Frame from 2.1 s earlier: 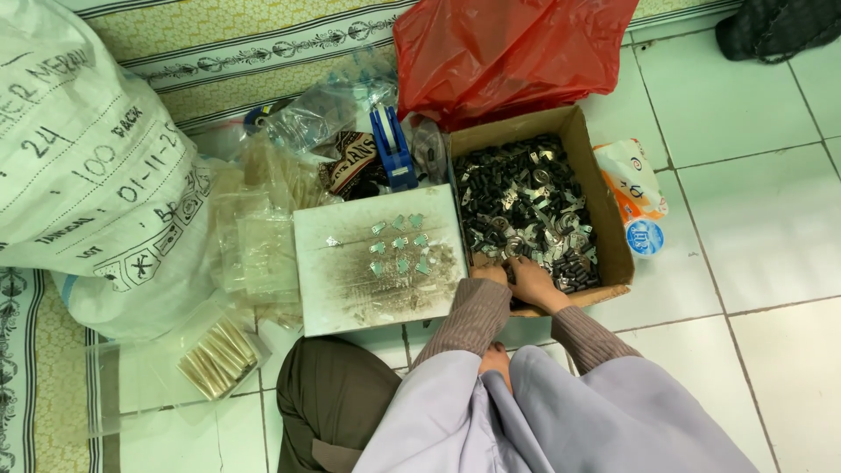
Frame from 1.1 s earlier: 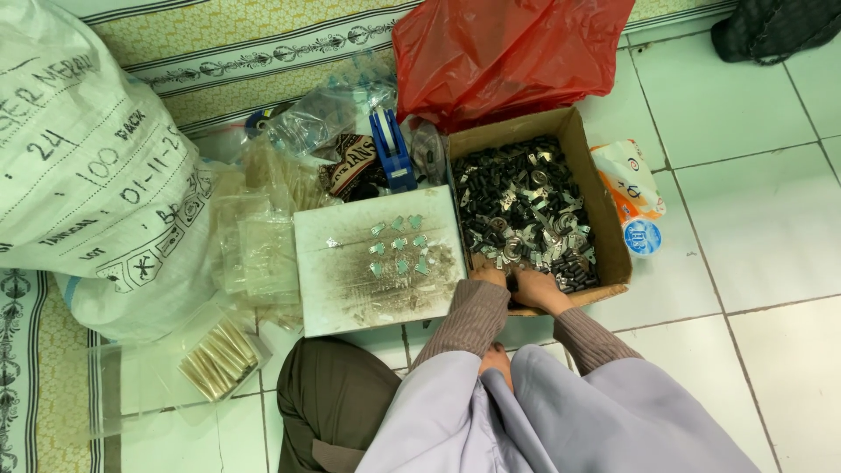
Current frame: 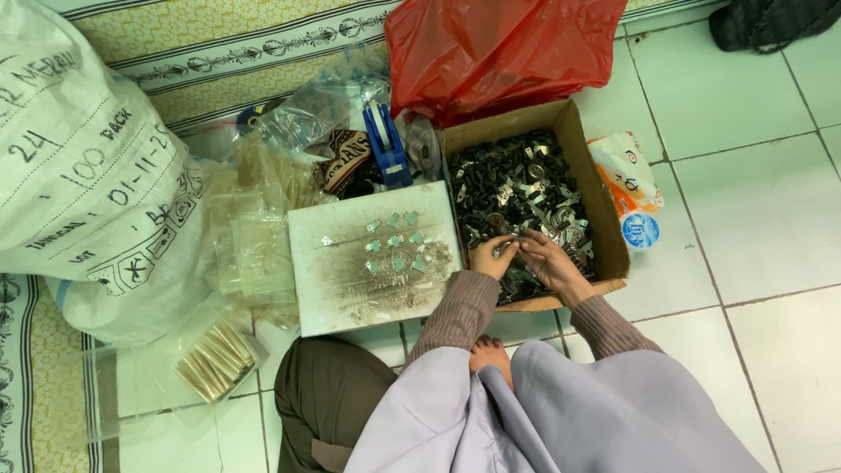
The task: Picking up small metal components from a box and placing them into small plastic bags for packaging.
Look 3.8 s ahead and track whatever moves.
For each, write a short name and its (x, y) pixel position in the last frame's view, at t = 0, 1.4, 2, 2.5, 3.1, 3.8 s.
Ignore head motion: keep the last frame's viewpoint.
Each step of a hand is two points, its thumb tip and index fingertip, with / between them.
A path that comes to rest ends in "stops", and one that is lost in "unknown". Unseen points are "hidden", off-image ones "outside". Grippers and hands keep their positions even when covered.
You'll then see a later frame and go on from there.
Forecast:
small shiny metal clip: (514, 244) (513, 248) (452, 238) (445, 235) (399, 236) hidden
left hand: (517, 245)/(513, 239) (518, 248)/(514, 244) (387, 266)/(371, 255) (387, 272)/(375, 260) (273, 284)/(254, 277) (253, 288)/(250, 289)
right hand: (521, 244)/(523, 229) (519, 243)/(518, 238) (456, 243)/(456, 234) (444, 240)/(438, 227) (344, 266)/(336, 248) (286, 292)/(276, 268)

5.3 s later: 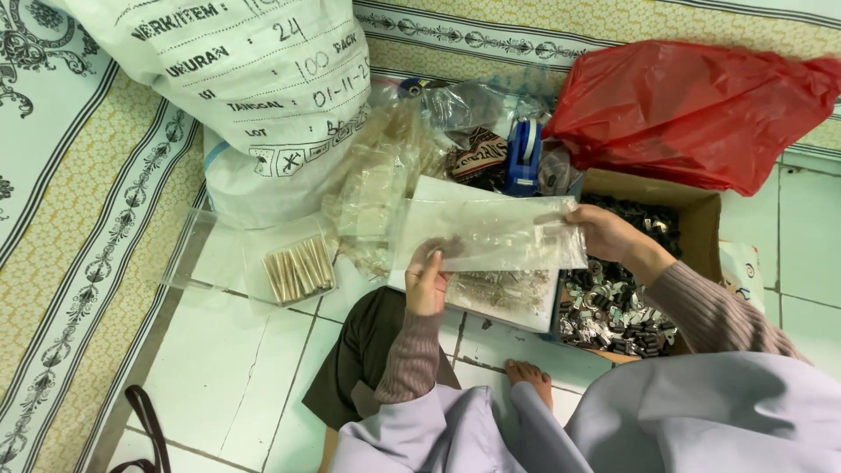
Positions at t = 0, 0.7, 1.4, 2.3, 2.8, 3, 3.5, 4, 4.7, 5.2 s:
small clear plastic bag: (493, 235) (501, 254) (490, 237) (495, 240) (498, 238) (494, 238) (493, 241) (484, 240) (492, 247) (496, 251)
left hand: (438, 250)/(440, 238) (401, 258)/(350, 250) (482, 245)/(475, 248) (485, 268)/(490, 254) (492, 265)/(496, 278) (487, 265)/(492, 281) (492, 267)/(497, 273) (482, 271)/(487, 262) (490, 276)/(493, 265) (496, 268)/(486, 263)
right hand: (564, 215)/(544, 219) (568, 224)/(565, 228) (551, 226)/(563, 217) (504, 248)/(503, 249) (507, 260)/(507, 259) (505, 263)/(505, 259) (507, 252)/(504, 252) (497, 263)/(498, 258) (508, 252)/(505, 249) (508, 254)/(511, 253)

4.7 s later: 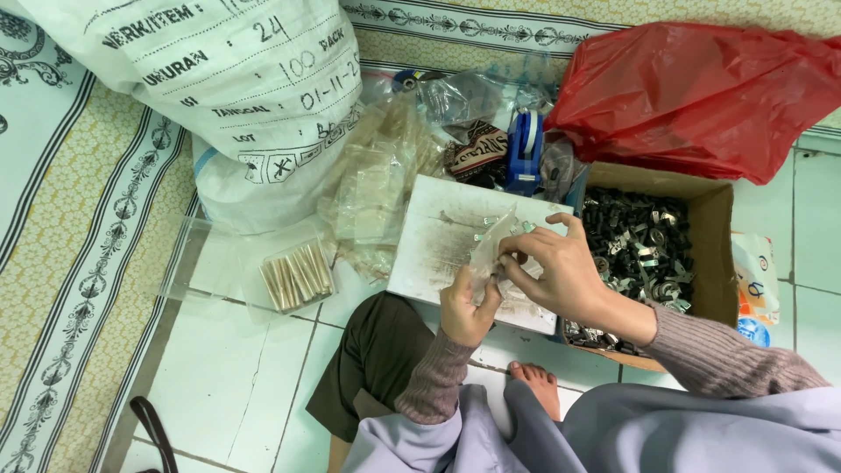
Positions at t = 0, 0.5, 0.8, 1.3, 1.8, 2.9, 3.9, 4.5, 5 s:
small clear plastic bag: (490, 250) (494, 253) (495, 248) (458, 244) (454, 244) (494, 256) (492, 260) (471, 250) (476, 249)
left hand: (489, 279)/(492, 267) (494, 271)/(485, 265) (482, 265)/(478, 285) (437, 262)/(448, 256) (437, 258)/(439, 245) (508, 278)/(505, 261) (484, 270)/(484, 252) (461, 260)/(451, 246) (463, 260)/(453, 245)
right hand: (507, 254)/(503, 251) (506, 257)/(509, 256) (507, 246)/(506, 243) (521, 257)/(522, 254) (534, 311)/(529, 311) (513, 273)/(510, 268) (536, 262)/(529, 258) (537, 295)/(547, 295) (540, 321)/(547, 317)

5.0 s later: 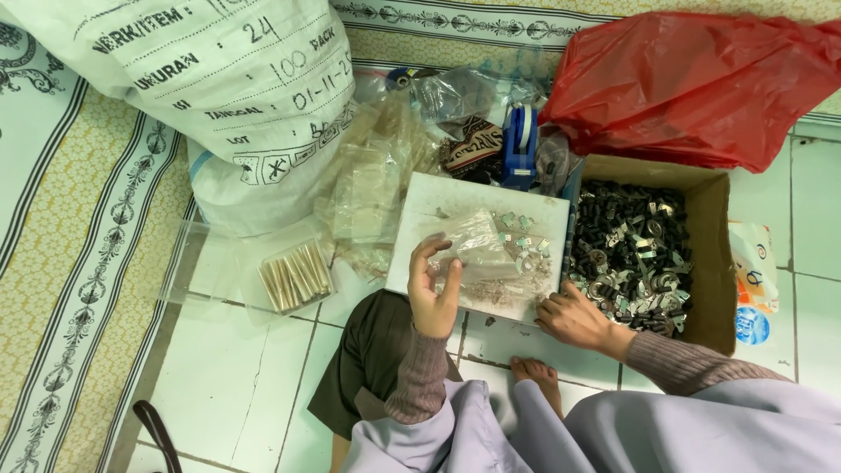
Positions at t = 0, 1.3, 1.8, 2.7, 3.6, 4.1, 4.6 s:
small clear plastic bag: (473, 246) (479, 260) (482, 273) (477, 248) (482, 255) (506, 287) (488, 269)
left hand: (460, 258)/(450, 242) (466, 272)/(476, 250) (483, 290)/(492, 292) (487, 282)/(491, 280) (486, 290)/(499, 293) (483, 292)/(489, 301) (505, 297)/(497, 275)
right hand: (539, 316)/(546, 313) (504, 265)/(501, 258) (498, 269)/(496, 267) (505, 285)/(502, 266) (507, 283)/(498, 281) (529, 264)/(516, 265) (512, 281)/(508, 280)

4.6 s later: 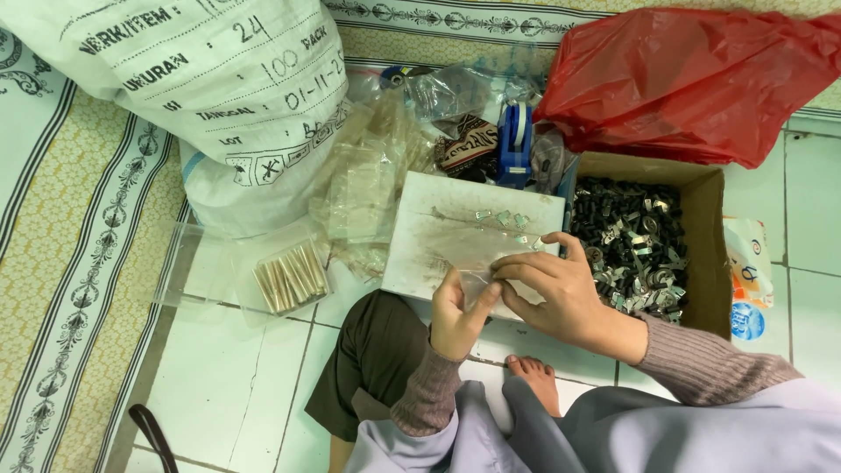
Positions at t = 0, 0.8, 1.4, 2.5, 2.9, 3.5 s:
small shiny metal clip: hidden hidden hidden (538, 245) (535, 251) (501, 268)
left hand: (495, 295)/(488, 273) (482, 290)/(479, 270) (485, 288)/(483, 270) (471, 282)/(473, 261) (480, 278)/(478, 254) (487, 283)/(483, 265)
right hand: (502, 278)/(498, 277) (507, 279)/(504, 254) (517, 253)/(510, 250) (539, 297)/(540, 289) (534, 252)/(538, 240) (507, 265)/(503, 261)

